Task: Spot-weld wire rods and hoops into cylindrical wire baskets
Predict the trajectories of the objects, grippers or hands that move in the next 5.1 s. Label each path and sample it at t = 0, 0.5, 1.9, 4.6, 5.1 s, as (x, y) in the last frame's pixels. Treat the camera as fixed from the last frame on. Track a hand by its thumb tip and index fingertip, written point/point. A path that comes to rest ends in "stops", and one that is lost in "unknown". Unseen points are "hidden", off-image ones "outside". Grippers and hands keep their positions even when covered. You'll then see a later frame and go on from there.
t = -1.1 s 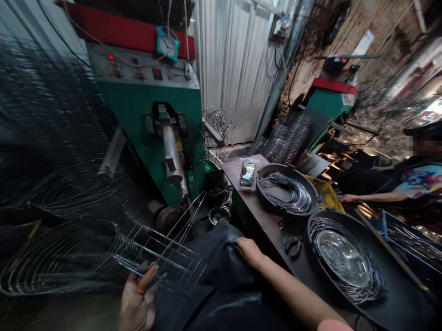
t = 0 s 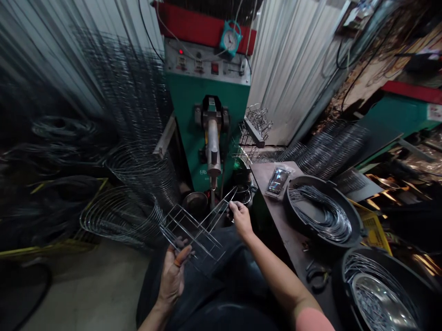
curved wire basket frame: hidden hidden hidden (156, 243) (209, 253)
left hand: (187, 247)/(182, 242) (182, 243)/(182, 241) (184, 233)/(180, 233) (127, 234)/(123, 235) (178, 238)/(177, 226)
right hand: (229, 202)/(229, 209) (223, 198)/(223, 205) (215, 222)/(215, 230) (239, 225)/(235, 218) (235, 240)/(231, 244)

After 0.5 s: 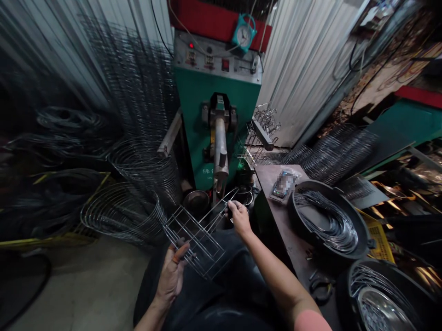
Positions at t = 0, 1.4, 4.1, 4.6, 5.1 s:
curved wire basket frame: hidden hidden (157, 249) (213, 261) (219, 260)
left hand: (184, 248)/(184, 244) (186, 237)/(183, 236) (128, 240)/(124, 239) (181, 244)/(179, 230) (224, 263)/(213, 250)
right hand: (228, 201)/(228, 209) (219, 227)/(219, 235) (243, 231)/(239, 222) (240, 248)/(235, 252) (272, 244)/(267, 237)

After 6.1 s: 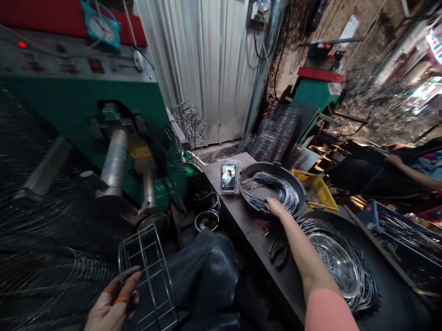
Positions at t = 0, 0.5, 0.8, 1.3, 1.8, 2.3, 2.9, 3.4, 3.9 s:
curved wire basket frame: (147, 279) (145, 279) (144, 277) (131, 294) (124, 303) (103, 281) (117, 256) (121, 249) (122, 245)
U-shaped wire rod: hidden hidden hidden (284, 159) (249, 178) (190, 211) (163, 218) (164, 212) (165, 208)
left hand: (139, 278)/(136, 273) (135, 280)/(135, 273) (136, 281)/(134, 273) (119, 289)/(123, 284) (110, 301)/(114, 294) (90, 271)/(94, 266) (107, 243)/(111, 242) (110, 234)/(112, 235) (112, 227)/(113, 230)
right hand: (265, 204)/(264, 202) (277, 178)/(274, 177) (262, 178)/(262, 178) (292, 163)/(290, 162) (292, 166)/(292, 165) (203, 203)/(204, 204) (174, 208)/(172, 210) (173, 201)/(171, 203) (173, 198)/(171, 199)

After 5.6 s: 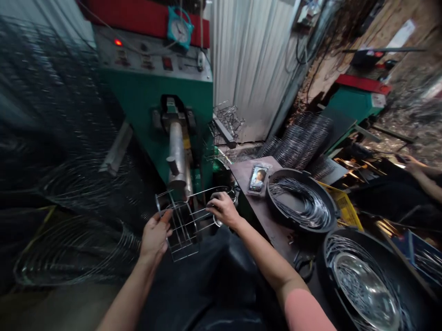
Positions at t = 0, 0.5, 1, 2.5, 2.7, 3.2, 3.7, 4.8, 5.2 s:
curved wire basket frame: (178, 224) (175, 225) (175, 221) (177, 264) (177, 288) (182, 262) (167, 255) (177, 224) (180, 228)
U-shaped wire rod: (207, 198) (199, 200) (198, 197) (213, 213) (217, 239) (230, 244) (199, 228) (202, 201) (205, 201)
left hand: (175, 211)/(170, 213) (170, 210)/(168, 211) (170, 204)/(168, 207) outside/(170, 276) outside/(168, 297) (164, 316)/(154, 291) (158, 250)/(157, 245) (172, 210)/(168, 217) (172, 209)/(168, 217)
right hand: (206, 209)/(207, 206) (202, 203)/(202, 204) (202, 197)/(202, 198) (204, 227)/(201, 233) (205, 217)/(199, 222) (216, 209)/(207, 216) (207, 221)/(205, 221) (206, 195)/(206, 197) (210, 201)/(206, 195)

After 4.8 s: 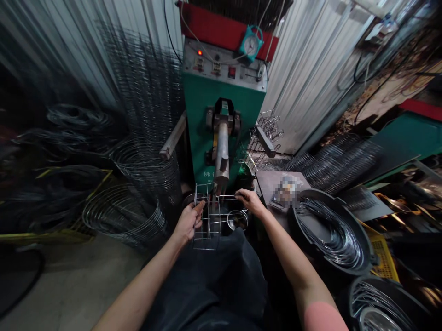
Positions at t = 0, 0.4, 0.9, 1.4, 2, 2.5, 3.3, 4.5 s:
curved wire basket frame: (207, 216) (208, 220) (207, 220) (208, 215) (208, 211) (207, 209) (211, 288) (209, 313)
U-shaped wire rod: (231, 201) (233, 201) (236, 201) (235, 200) (232, 196) (233, 194) (202, 232) (216, 210)
left hand: (207, 202)/(200, 207) (207, 201)/(201, 207) (207, 202)/(200, 208) (206, 200)/(200, 205) (206, 195)/(200, 200) (206, 192)/(200, 198) (165, 234)/(164, 206) (203, 218)/(210, 210)
right hand: (236, 196)/(234, 198) (237, 203)/(235, 196) (253, 202)/(243, 197) (238, 204)/(238, 203) (236, 196)/(237, 198) (235, 194)/(236, 196) (219, 249)/(224, 236) (231, 215)/(226, 211)

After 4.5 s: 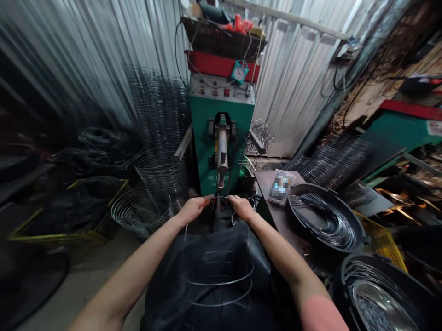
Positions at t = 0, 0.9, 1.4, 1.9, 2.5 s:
curved wire basket frame: (218, 276) (220, 269) (218, 263) (221, 262) (218, 265)
U-shaped wire rod: (220, 198) (221, 189) stops
right hand: (232, 202)/(228, 200) (233, 193)/(228, 192) stops

